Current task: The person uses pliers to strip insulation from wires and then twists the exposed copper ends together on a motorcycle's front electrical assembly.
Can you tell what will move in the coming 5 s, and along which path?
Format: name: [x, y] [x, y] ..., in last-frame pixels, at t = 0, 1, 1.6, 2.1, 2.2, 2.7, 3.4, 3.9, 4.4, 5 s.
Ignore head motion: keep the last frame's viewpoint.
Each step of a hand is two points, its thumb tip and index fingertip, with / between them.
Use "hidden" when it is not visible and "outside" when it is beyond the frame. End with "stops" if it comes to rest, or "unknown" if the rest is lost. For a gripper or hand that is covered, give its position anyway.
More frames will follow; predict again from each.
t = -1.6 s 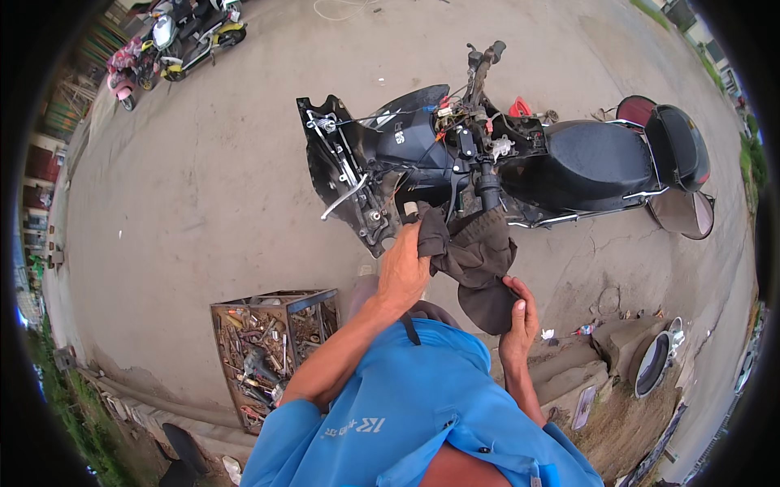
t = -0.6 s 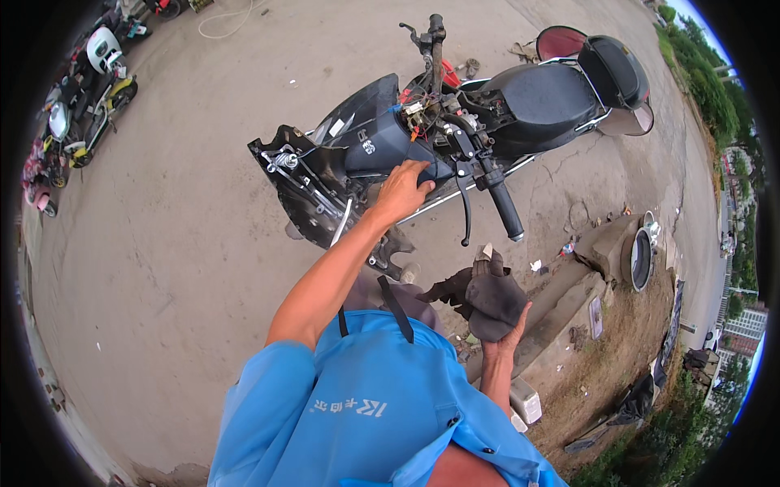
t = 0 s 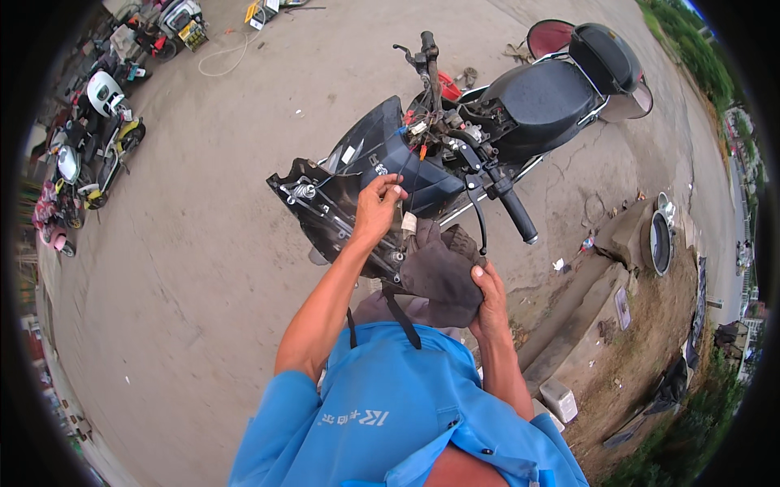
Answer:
dark brown cloth cover: [439, 274] [413, 228] [413, 231] [417, 236] [429, 252] [449, 263] [428, 238] [437, 232] [420, 245] [474, 295]
left hand: [397, 187]/[400, 179] [414, 186]/[410, 174] [437, 173]/[430, 175] [401, 135]/[394, 138] [399, 138]/[388, 134] [465, 208]/[465, 187] [421, 213]/[422, 210] [438, 177]/[441, 179] [430, 164]/[432, 168] [494, 315]/[481, 232]
right hand: [476, 267]/[462, 255] [424, 185]/[424, 183] [429, 191]/[443, 191] [438, 232]/[447, 224] [459, 248]/[461, 242] [481, 254]/[480, 246] [450, 199]/[455, 192] [428, 211]/[437, 207] [417, 219]/[426, 219] [517, 281]/[499, 265]

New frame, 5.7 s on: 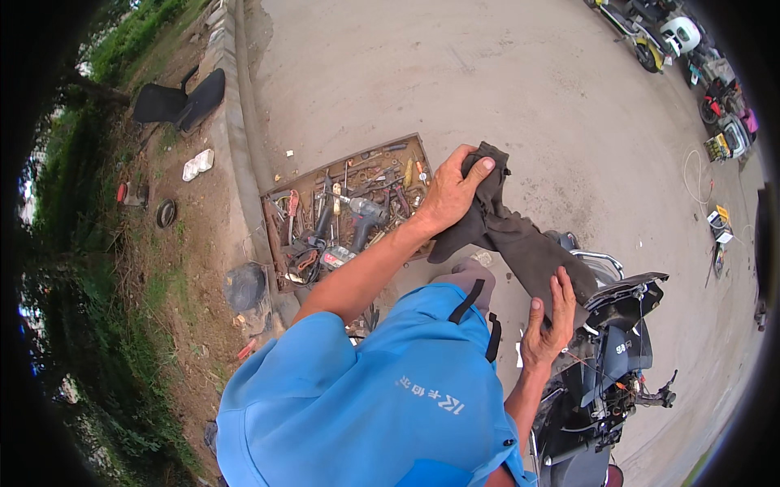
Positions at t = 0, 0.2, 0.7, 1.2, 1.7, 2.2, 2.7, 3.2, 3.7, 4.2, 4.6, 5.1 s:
dark brown cloth cover: [512, 237] [449, 230] [432, 216] [432, 216] hidden hidden hidden hidden hidden hidden hidden hidden
red and black handled pliers: hidden hidden hidden hidden [577, 229] [617, 334] [606, 369] [576, 388] [557, 400] [584, 394] [593, 396] [587, 394]
thin black wire: hidden hidden hidden hidden hidden [603, 371] [603, 371] [603, 371] [586, 378] [597, 379] stops
left hand: [491, 160]/[483, 159] [422, 215]/[411, 205] [400, 213]/[387, 210] [379, 211]/[368, 212] [554, 222]/[566, 223] [611, 349]/[632, 330] [596, 377]/[618, 364] [574, 405]/[582, 397] [586, 373]/[589, 371] [598, 378]/[597, 372] stops
right hand: [539, 297]/[553, 277] [572, 324]/[580, 311] [598, 295]/[601, 286] [586, 275]/[591, 262] [565, 231]/[548, 217] [608, 316]/[608, 312] [601, 346]/[607, 338] [568, 370]/[574, 380] [562, 386]/[566, 375] [591, 380]/[588, 367] [602, 379]/[602, 368] [594, 381]/[594, 374]

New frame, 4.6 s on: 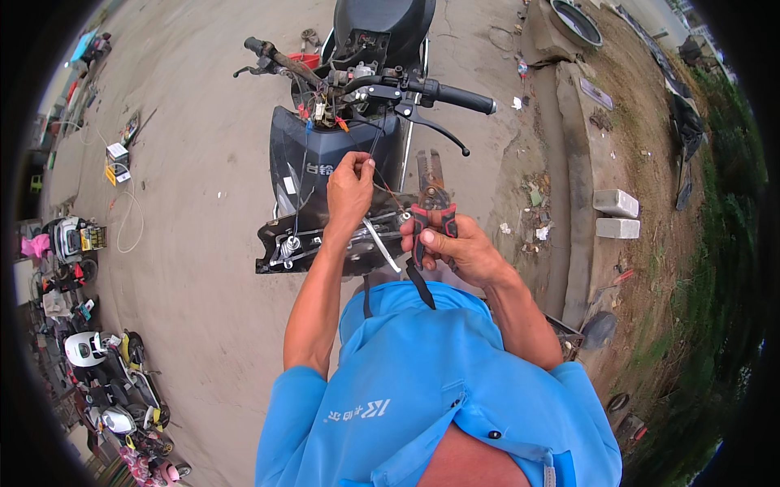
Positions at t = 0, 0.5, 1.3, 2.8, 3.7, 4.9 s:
red and black handled pliers: [434, 203] [428, 193] [402, 173] [442, 174] [387, 179] [375, 169]
thin black wire: [372, 158] [373, 156] [363, 163] [381, 162] [348, 176] [346, 174]
left hand: [369, 160]/[366, 160] [371, 157]/[370, 159] [359, 165]/[364, 166] [381, 166]/[381, 160] [344, 175]/[349, 176] [346, 176]/[349, 175]
right hand: [422, 232]/[407, 231] [419, 214]/[405, 205] [412, 193]/[406, 188] [438, 195]/[430, 190] [399, 194]/[398, 190] [397, 182]/[387, 176]

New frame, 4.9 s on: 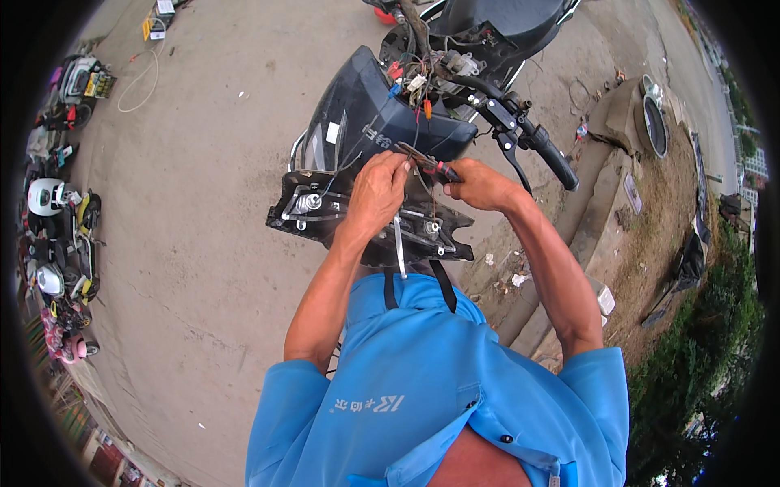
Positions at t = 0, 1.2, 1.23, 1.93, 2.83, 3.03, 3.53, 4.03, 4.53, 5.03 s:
red and black handled pliers: [433, 167] [440, 155] [440, 155] [443, 156] [439, 161] [440, 160] [430, 159] [435, 161] [436, 160] [451, 154]
thin black wire: [408, 161] [416, 146] [417, 146] [421, 147] [418, 150] [420, 149] [414, 149] [418, 150] [419, 148] [412, 153]
left hand: [407, 163]/[407, 161] [415, 144]/[414, 154] [415, 144]/[415, 154] [420, 145]/[418, 150] [416, 148]/[416, 152] [416, 146]/[416, 147] [423, 153]/[419, 158] [416, 149]/[417, 159] [416, 143]/[421, 160] [410, 155]/[414, 159]
right hand: [448, 193]/[439, 180] [449, 180]/[437, 181] [449, 180]/[437, 181] [454, 185]/[438, 177] [438, 185]/[435, 183] [434, 184]/[434, 185] [435, 176]/[438, 165] [432, 182]/[434, 179] [432, 183]/[430, 175] [447, 175]/[434, 171]

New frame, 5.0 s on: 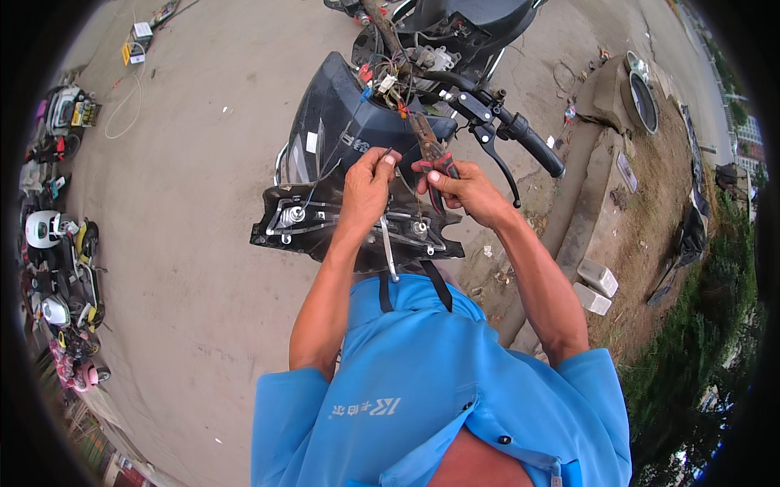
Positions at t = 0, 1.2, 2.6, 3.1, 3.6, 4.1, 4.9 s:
red and black handled pliers: [433, 152] [521, 254] [581, 336] [586, 345] [574, 331] [522, 304] [463, 197]
thin black wire: [392, 155] [414, 173] stops
left hand: [391, 157]/[397, 160] [454, 235]/[464, 234] [585, 334]/[584, 320] [581, 341]/[584, 330] [572, 330]/[576, 313] [393, 153]/[394, 144] [409, 122]/[424, 114]
right hand: [430, 174]/[418, 171] [505, 266]/[493, 242] [570, 344]/[563, 328] [577, 350]/[564, 338] [562, 337]/[555, 314] [508, 315]/[503, 289] [443, 211]/[449, 203]

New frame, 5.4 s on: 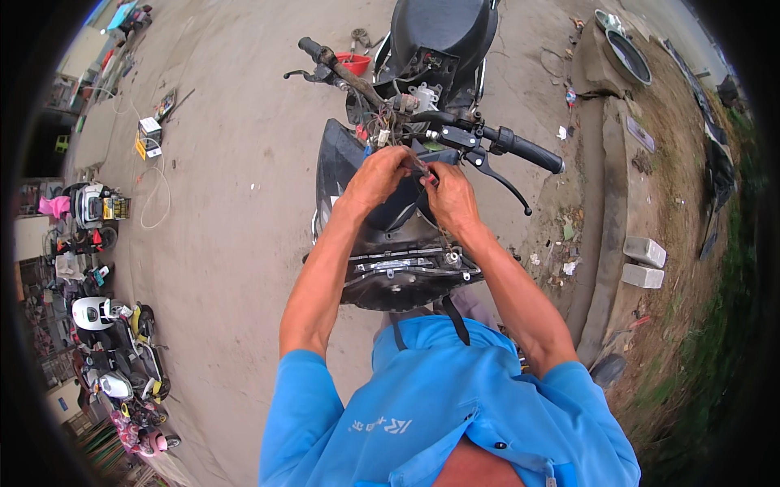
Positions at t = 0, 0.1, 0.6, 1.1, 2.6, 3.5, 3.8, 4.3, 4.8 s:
red and black handled pliers: [423, 170] [423, 164] [454, 172] [451, 190] [424, 169] stops
wire with orange connector: hidden hidden [398, 155] [413, 149] [405, 157] [408, 156] [408, 162] [400, 159] [404, 155]
left hand: [407, 172]/[412, 158] [404, 171]/[408, 161] [385, 163]/[386, 161] [415, 159]/[414, 152] [408, 161]/[400, 163] [408, 160]/[404, 157] [419, 168]/[411, 164] [418, 167]/[407, 171] [418, 166]/[406, 171]
right hand: [424, 180]/[431, 162] [423, 177]/[429, 167] [441, 186]/[445, 181] [448, 206]/[450, 197] [441, 180]/[448, 167] [438, 184]/[443, 172] [439, 186]/[445, 177] [420, 189]/[429, 182] [427, 189]/[431, 187]

